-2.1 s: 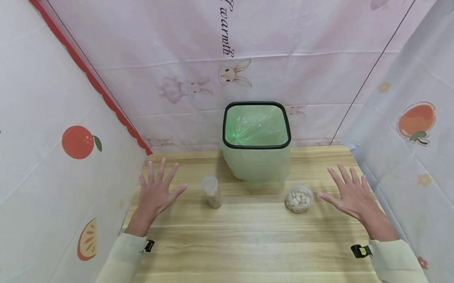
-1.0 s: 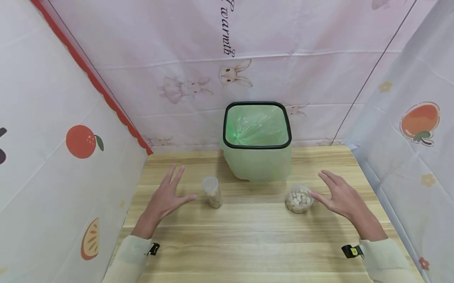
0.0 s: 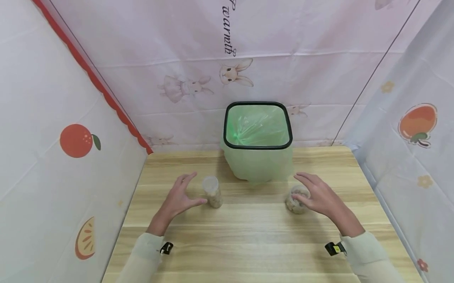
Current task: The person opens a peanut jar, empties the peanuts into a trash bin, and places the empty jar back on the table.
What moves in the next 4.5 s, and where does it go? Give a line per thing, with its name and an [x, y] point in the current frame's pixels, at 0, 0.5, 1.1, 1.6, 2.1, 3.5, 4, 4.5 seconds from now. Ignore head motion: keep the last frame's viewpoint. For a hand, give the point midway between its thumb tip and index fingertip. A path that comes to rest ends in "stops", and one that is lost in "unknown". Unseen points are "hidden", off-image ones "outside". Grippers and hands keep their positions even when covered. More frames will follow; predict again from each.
translucent round jar lid: [211, 184] [211, 184] [211, 184] [210, 184] [212, 183] [226, 182] [232, 183] [233, 185]
left hand: [199, 186] [203, 187] [210, 189] [210, 189] [212, 188] [221, 189] [224, 190] [225, 191]
right hand: [291, 186] [284, 185] [276, 184] [268, 184] [261, 186] [248, 186] [245, 185] [241, 185]

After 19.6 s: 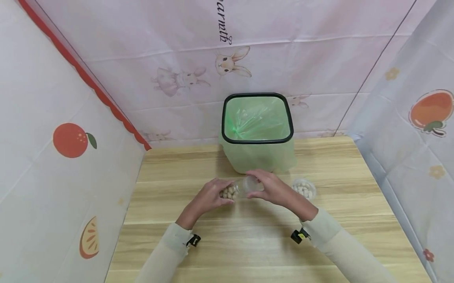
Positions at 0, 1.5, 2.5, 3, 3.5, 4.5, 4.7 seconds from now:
tall clear plastic peanut jar: [227, 193] [212, 178] [203, 161] [200, 152] [199, 144] [202, 131] [203, 130]
translucent round jar lid: [253, 185] [270, 194] [275, 205] [275, 205] [276, 208] stops
left hand: [231, 192] [217, 176] [208, 158] [204, 150] [204, 141] [208, 129] [209, 127]
right hand: [243, 185] [260, 193] [267, 204] [268, 205] [268, 209] stops

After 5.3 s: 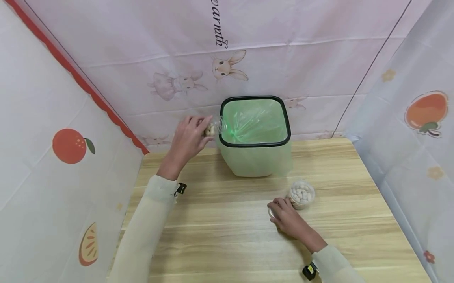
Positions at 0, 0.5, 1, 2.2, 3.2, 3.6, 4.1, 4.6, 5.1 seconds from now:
tall clear plastic peanut jar: [201, 129] [201, 123] [202, 121] [203, 119] stops
left hand: [210, 127] [212, 123] [215, 122] [217, 120] [217, 118] stops

